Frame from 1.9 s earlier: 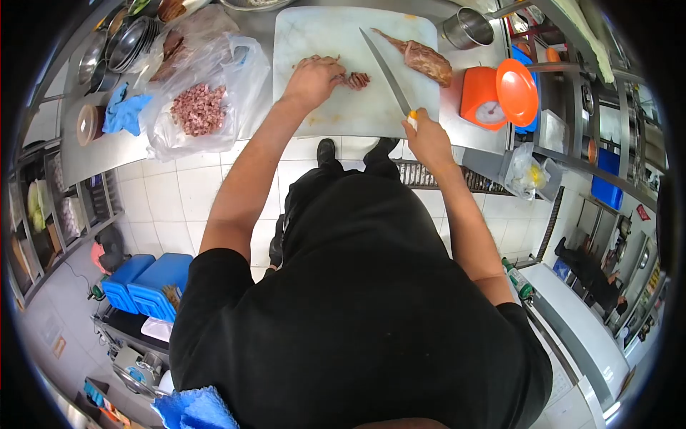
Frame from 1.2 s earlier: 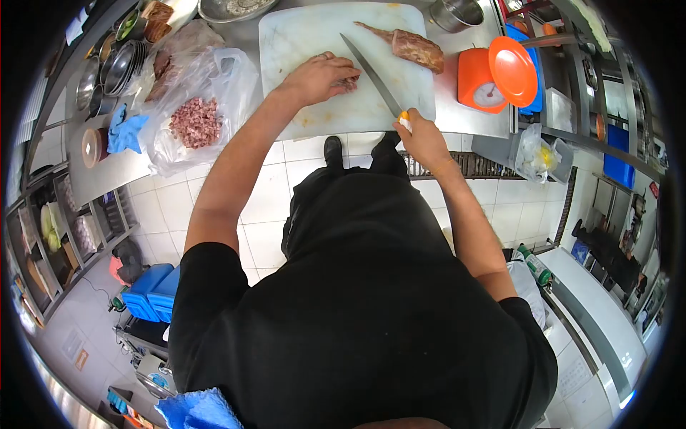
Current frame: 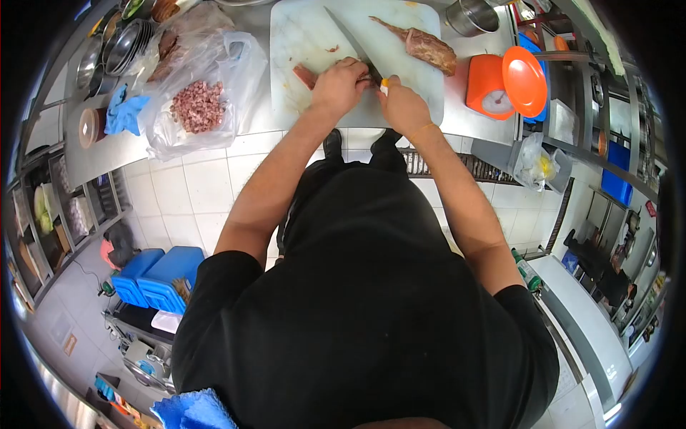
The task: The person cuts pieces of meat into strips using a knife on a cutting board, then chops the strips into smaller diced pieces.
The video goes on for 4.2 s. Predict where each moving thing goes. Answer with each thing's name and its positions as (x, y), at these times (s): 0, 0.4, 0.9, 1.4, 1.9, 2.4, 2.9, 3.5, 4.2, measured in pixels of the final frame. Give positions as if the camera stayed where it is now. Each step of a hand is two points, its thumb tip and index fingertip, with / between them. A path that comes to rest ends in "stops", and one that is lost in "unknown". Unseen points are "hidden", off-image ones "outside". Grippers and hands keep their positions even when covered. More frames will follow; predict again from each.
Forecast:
long knife with yellow and white handle: (368, 62) (378, 86) (373, 73) (361, 59) (358, 60) (357, 65) (356, 74) (356, 71) (407, 114)
left hand: (365, 83)/(363, 73) (363, 81)/(361, 71) (357, 80)/(356, 71) (354, 82)/(356, 74) (352, 83)/(355, 77) (349, 84)/(353, 78) (348, 87)/(350, 84) (343, 91)/(344, 88) (367, 56)/(347, 35)
right hand: (379, 94)/(393, 88) (389, 119)/(403, 115) (382, 104)/(398, 98) (371, 93)/(386, 88) (366, 93)/(382, 87) (364, 98)/(378, 95) (362, 109)/(377, 104) (359, 100)/(376, 96) (403, 145)/(407, 153)

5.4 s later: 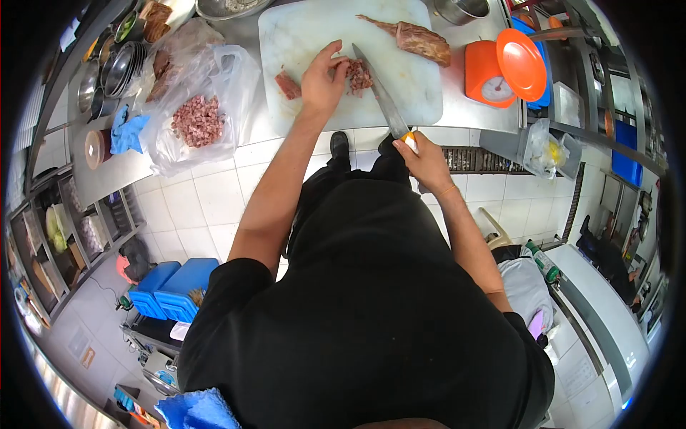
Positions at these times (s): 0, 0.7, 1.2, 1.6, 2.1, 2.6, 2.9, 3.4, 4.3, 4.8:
long knife with yellow and white handle: (390, 109) (361, 109) (316, 104) (234, 133) (391, 97) (397, 103) (395, 102) (392, 102) (374, 103) (349, 73)
small reddish slab of cured meat: (288, 85) (288, 85) (288, 85) (288, 85) (288, 85) (293, 90) (339, 88) (345, 86) stops
left hand: (343, 66)/(340, 46) (357, 64)/(355, 50) (287, 53)/(295, 36) (162, 106)/(157, 95) (270, 89)/(269, 67) (286, 95)/(288, 79) (330, 98)/(334, 75) (333, 91)/(333, 74) (344, 87)/(339, 78) (344, 86)/(339, 78)
right hand: (396, 142)/(410, 147) (356, 134)/(368, 142) (321, 132)/(336, 133) (259, 157)/(276, 141) (404, 133)/(419, 127) (407, 141)/(424, 135) (407, 141)/(423, 134) (402, 139)/(419, 133) (391, 140)/(407, 132) (365, 104)/(379, 96)

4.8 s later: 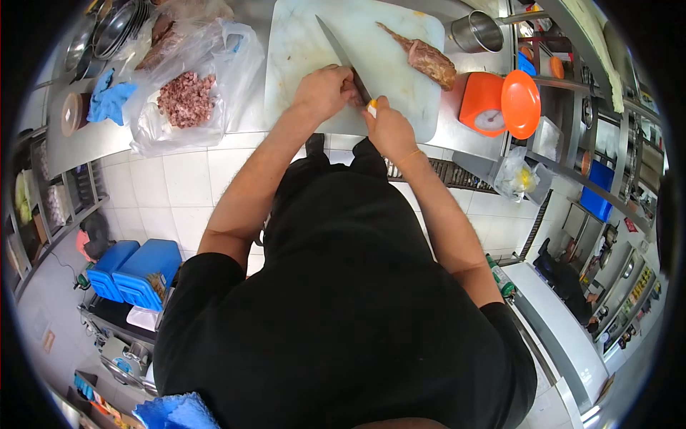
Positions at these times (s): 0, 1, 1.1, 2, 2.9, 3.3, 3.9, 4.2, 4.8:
long knife with yellow and white handle: (356, 79) (354, 82) (355, 79) (350, 78) (358, 98) (348, 85) (356, 99) (357, 98) (401, 107)
right hand: (365, 113)/(380, 107) (364, 117)/(378, 112) (366, 114)/(380, 109) (357, 115)/(372, 109) (367, 134)/(385, 130) (357, 123)/(372, 116) (365, 136)/(380, 131) (364, 132)/(378, 128) (399, 144)/(413, 144)

